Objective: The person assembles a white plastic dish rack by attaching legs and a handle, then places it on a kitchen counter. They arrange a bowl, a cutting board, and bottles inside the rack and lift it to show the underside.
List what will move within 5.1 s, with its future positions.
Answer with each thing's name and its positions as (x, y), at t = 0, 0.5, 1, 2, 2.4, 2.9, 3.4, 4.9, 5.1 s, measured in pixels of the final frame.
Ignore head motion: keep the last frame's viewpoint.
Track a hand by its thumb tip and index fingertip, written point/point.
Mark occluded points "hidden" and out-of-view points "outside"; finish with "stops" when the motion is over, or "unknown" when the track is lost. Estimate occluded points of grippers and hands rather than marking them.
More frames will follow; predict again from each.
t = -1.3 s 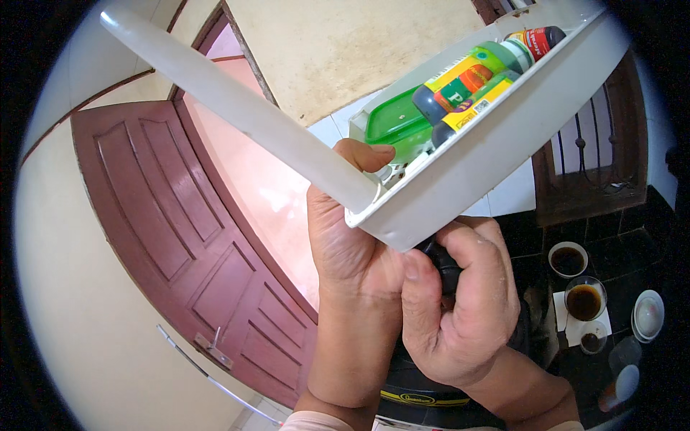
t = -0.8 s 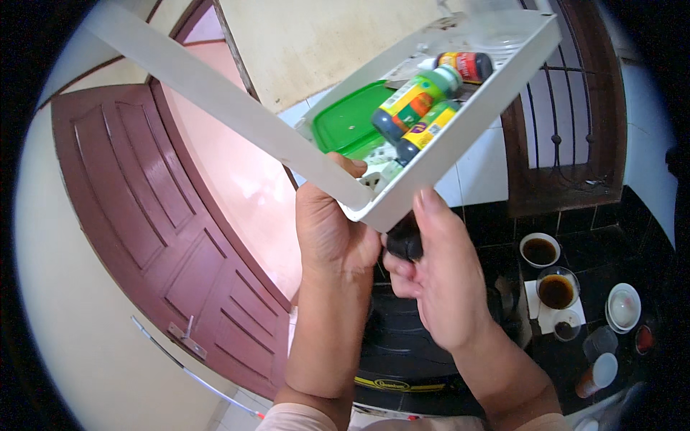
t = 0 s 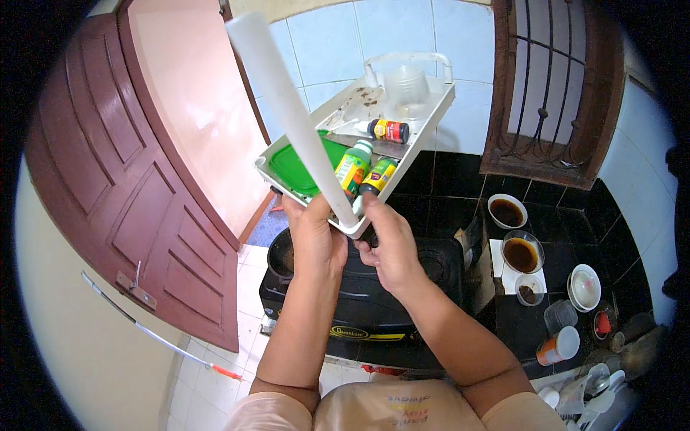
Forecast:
white plastic rack tray with leg and contents: (361, 140) (384, 153) (373, 152) (364, 171) (369, 171) (392, 175) (389, 192) (448, 208) (458, 206)
black caster wheel: (370, 236) (371, 253) (358, 247) hidden hidden hidden hidden hidden hidden
left hand: (329, 185)/(313, 167) (337, 196)/(323, 173) (335, 194)/(323, 175) (359, 217)/(328, 193) (367, 222)/(338, 198) (379, 235)/(364, 215) (383, 247)/(369, 229) (403, 249)/(404, 233) (404, 246)/(415, 242)
right hand: (367, 212)/(354, 214) (377, 248)/(360, 236) (382, 219)/(356, 229) (380, 219)/(372, 225) (385, 221)/(380, 230) (392, 239)/(388, 238) (394, 243)/(387, 247) (411, 256)/(406, 254) (416, 262)/(413, 256)

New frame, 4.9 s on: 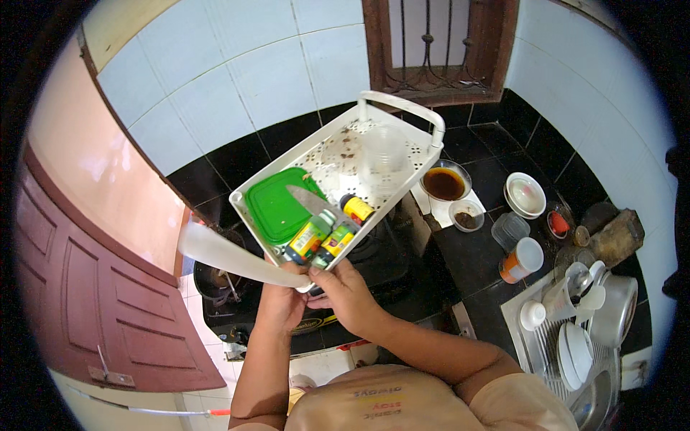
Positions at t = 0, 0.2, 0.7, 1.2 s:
white plastic rack tray with leg and contents: (340, 189) (350, 181) (362, 185) (357, 195)
left hand: (300, 264)/(297, 239) (299, 261)/(313, 247) (297, 266)/(304, 255) (275, 261)/(278, 239)
right hand: (312, 271)/(307, 267) (320, 280)/(315, 269) (325, 298)/(326, 265) (308, 299)/(302, 285)

